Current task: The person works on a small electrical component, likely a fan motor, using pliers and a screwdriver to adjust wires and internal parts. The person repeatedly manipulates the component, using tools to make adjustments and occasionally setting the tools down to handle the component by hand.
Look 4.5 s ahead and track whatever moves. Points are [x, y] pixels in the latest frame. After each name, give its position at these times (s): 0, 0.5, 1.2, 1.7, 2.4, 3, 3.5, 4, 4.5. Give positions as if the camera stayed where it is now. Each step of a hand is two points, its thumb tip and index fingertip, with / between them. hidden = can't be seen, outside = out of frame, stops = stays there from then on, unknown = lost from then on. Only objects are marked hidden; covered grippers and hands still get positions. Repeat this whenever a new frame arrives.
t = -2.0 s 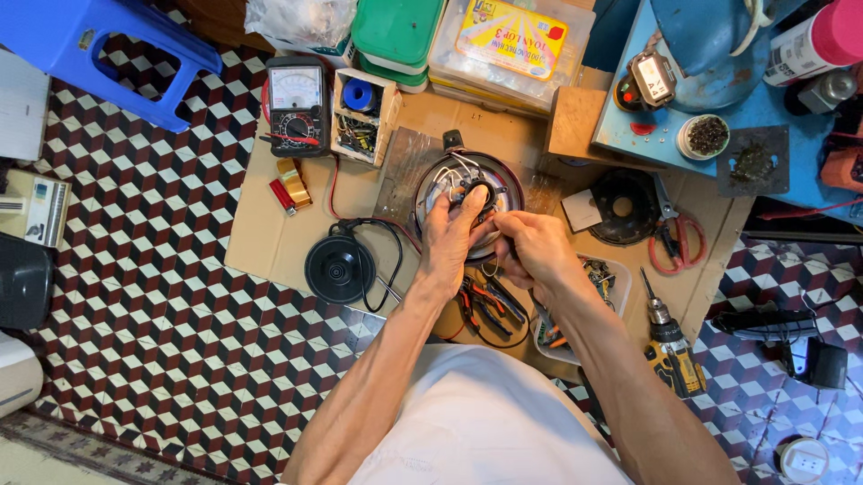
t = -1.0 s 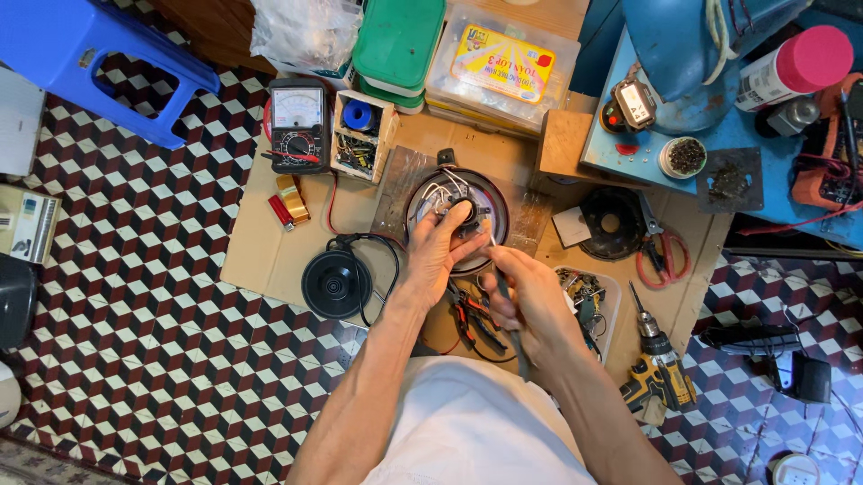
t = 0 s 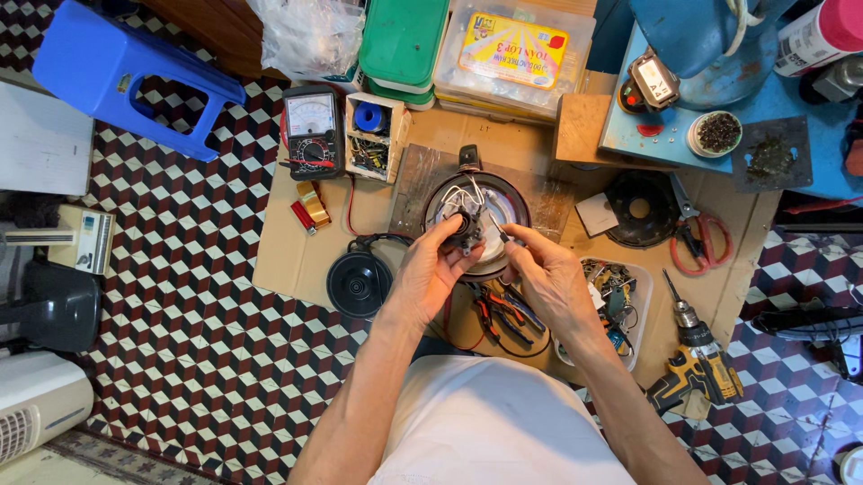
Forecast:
dark red electric kettle body with exposed metal underside: [477, 222] [477, 222] [477, 222] [472, 231] [474, 241] [482, 221] stops
black round kettle connector with white wires: [464, 228] [497, 218] [506, 223] [471, 232] [476, 248] [479, 210] [501, 215] stops
thin flat metal file: [503, 233] [531, 231] [541, 233] [529, 229] [527, 273] [541, 290] [539, 233] [525, 223] [526, 228]
left hand: [454, 220]/[462, 219] [496, 223]/[483, 212] [508, 244]/[485, 214] [458, 249]/[458, 208] [483, 253]/[475, 207] [489, 217]/[469, 165] [504, 206]/[500, 177] [505, 204]/[505, 205] [508, 200]/[507, 208]
right hand: [511, 248]/[502, 230] [517, 233]/[521, 227] [527, 234]/[523, 229] [510, 232]/[509, 224] [504, 276]/[508, 270] [513, 283]/[502, 292] [519, 226]/[524, 219] stops

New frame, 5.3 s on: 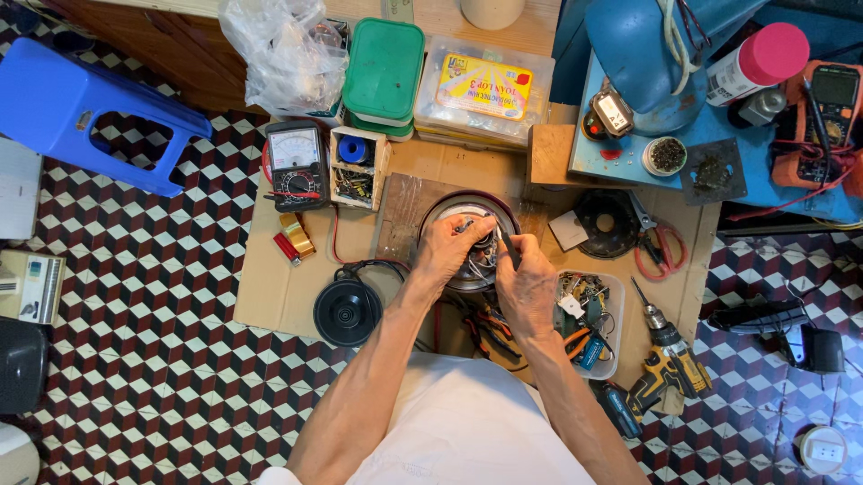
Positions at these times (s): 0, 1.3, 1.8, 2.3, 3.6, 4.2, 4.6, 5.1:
black round kettle connector with white wires: [481, 234] [478, 238] [475, 240] [464, 243] [461, 228] [471, 231] [476, 232] [481, 222]
thin flat metal file: [511, 249] [506, 248] [509, 250] [609, 317] [594, 327] stops
left hand: [490, 221]/[490, 231] [487, 225]/[490, 232] [486, 226]/[488, 235] [471, 232]/[465, 230] [453, 219]/[452, 215] [462, 226]/[462, 223] [466, 226]/[467, 224] [483, 219]/[469, 209]
right hand: [500, 242]/[508, 242] [498, 249]/[505, 251] [498, 248]/[503, 246] [619, 322]/[609, 326] [568, 327]/[565, 320] [547, 314]/[540, 321] [495, 257]/[507, 245] [479, 255]/[491, 248]

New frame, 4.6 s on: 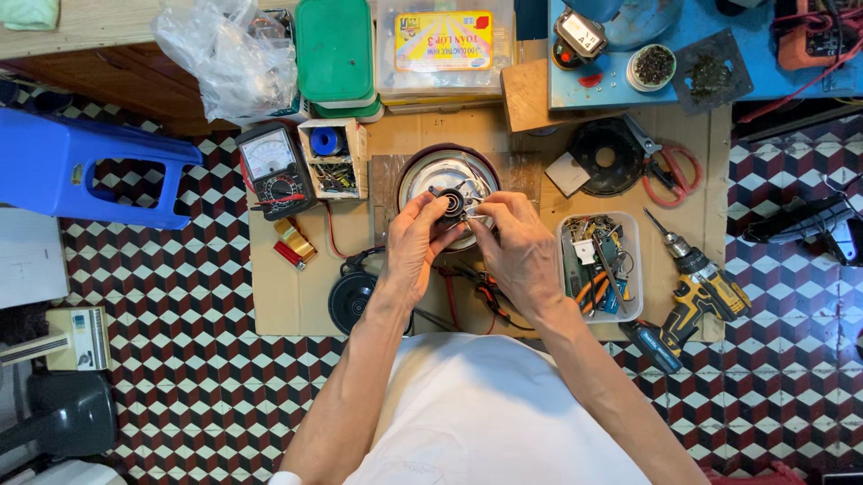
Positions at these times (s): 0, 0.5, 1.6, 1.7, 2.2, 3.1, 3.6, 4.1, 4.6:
left hand: [440, 198]/[443, 196] [459, 188]/[445, 180] [458, 181]/[456, 183] [457, 178]/[455, 179] [443, 183]/[442, 184] [449, 180]/[446, 182] [455, 188]/[454, 182] [469, 198]/[476, 194] [469, 201]/[462, 196]
right hand: [474, 225]/[482, 210] [457, 227]/[469, 217] [459, 218]/[469, 220] [458, 216]/[467, 218] [456, 222]/[466, 223] [466, 220]/[475, 222] [490, 209]/[494, 195] [486, 212]/[486, 200] [438, 118]/[447, 93]

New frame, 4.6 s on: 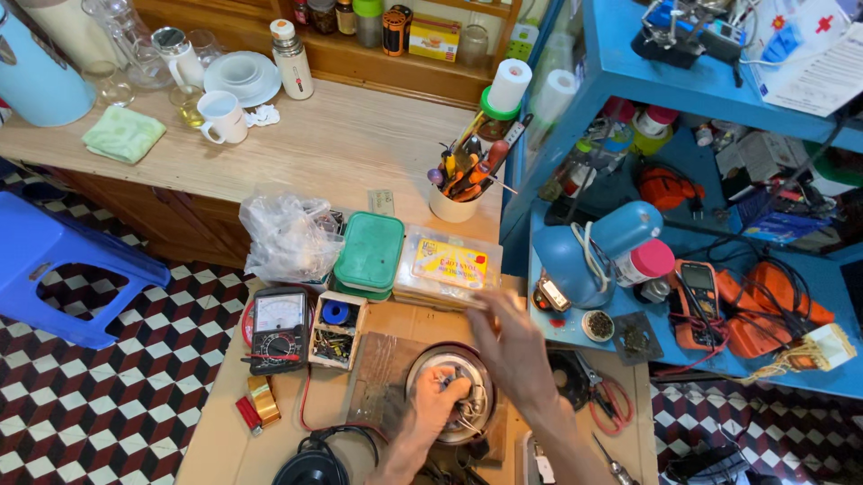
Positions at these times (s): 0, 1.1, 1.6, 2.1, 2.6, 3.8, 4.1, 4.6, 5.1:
dark red electric kettle body with exposed metal underside: [450, 392] [441, 369] [437, 345] [444, 351] [441, 356] [435, 367] [435, 368] [418, 370] [416, 375]
black round kettle connector with white wires: [454, 389] [458, 384] [441, 354] [438, 375] [443, 387] [445, 395] [446, 396] [438, 388] [439, 391]
long screwdriver with red handle: [495, 156] [502, 93] [649, 361] [544, 471] [551, 446] [537, 448] [530, 444] [502, 431] [490, 442]
left hand: [464, 380]/[454, 372] [462, 376]/[461, 371] [440, 348]/[442, 343] [438, 369]/[435, 360] [446, 387]/[446, 379] [450, 396]/[448, 382] [451, 400]/[448, 382] [447, 394]/[435, 370] [448, 396]/[434, 375]
right hand: [475, 319]/[480, 302] [525, 61]/[530, 66] [614, 385]/[615, 359] outside/[565, 475] [567, 463]/[585, 451] [547, 456]/[568, 448] [535, 463]/[553, 441] [511, 465]/[524, 437] outside/[500, 446]

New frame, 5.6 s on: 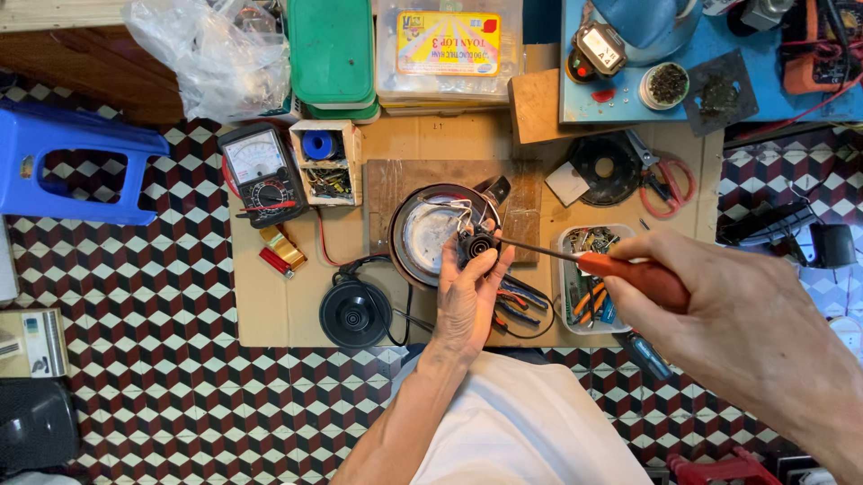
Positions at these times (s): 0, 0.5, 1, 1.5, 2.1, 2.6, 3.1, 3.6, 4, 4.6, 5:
dark red electric kettle body with exposed metal underside: [444, 234] [449, 225] [448, 222] [449, 218] [447, 224] [445, 222] stops
black round kettle connector with white wires: [479, 247] [481, 247] [477, 246] [474, 241] [452, 229] [454, 228] [456, 235] [451, 232] stops
long screwdriver with red handle: [595, 264] [586, 264] [576, 253] [586, 241] [585, 223] [589, 236] [589, 250] [591, 260] [589, 261] [580, 275] [584, 281]
left hand: [490, 254]/[472, 225] [492, 251]/[477, 222] [486, 252]/[470, 219] [485, 247]/[470, 212] [461, 233]/[451, 213] [460, 232]/[455, 214] [466, 240]/[447, 210] stops
right hand: [618, 291]/[629, 264] [617, 303]/[610, 253] [610, 284]/[590, 241] [618, 261]/[610, 237] [614, 242]/[617, 214] [617, 264]/[620, 229] [615, 276]/[621, 239] [622, 290]/[624, 255] [621, 294]/[621, 257] [604, 310]/[590, 263] [608, 314]/[592, 264]

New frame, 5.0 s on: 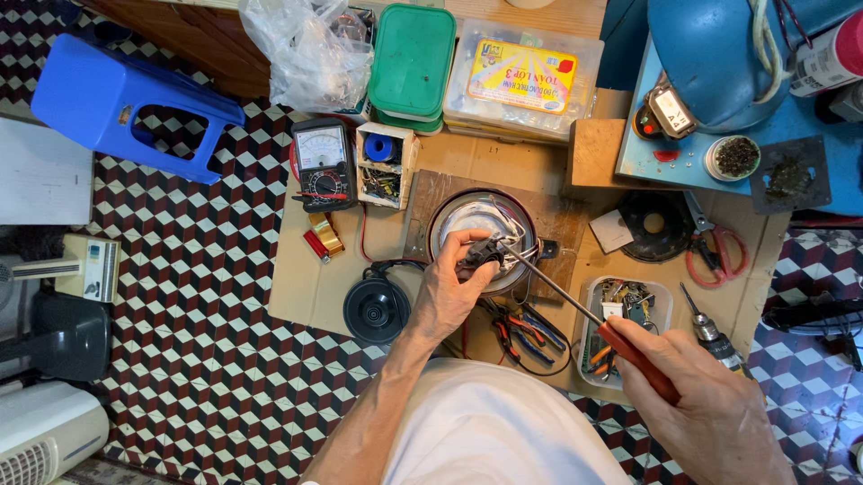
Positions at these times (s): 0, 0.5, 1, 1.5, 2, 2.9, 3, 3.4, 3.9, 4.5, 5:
long screwdriver with red handle: [610, 333] [609, 327] [608, 328] [572, 333] [564, 335] [536, 345] [550, 336] [570, 323] [570, 324] [563, 322] [565, 329]
left hand: [495, 265]/[485, 236] [495, 265]/[485, 237] [494, 267]/[485, 240] [488, 269]/[478, 240] [486, 268]/[481, 239] [480, 260]/[477, 234] [478, 258]/[468, 231] [478, 260]/[470, 232] [479, 260]/[472, 235] [477, 261]/[474, 237] [476, 260]/[473, 223]
right hand: [628, 371]/[622, 318] [631, 366]/[620, 314] [628, 369]/[625, 323] [583, 376]/[572, 318] [571, 378]/[564, 323] [536, 376]/[541, 327] [551, 365]/[552, 314] [569, 342]/[564, 299] [567, 345]/[563, 301] [570, 359]/[558, 304] [569, 360]/[569, 311]

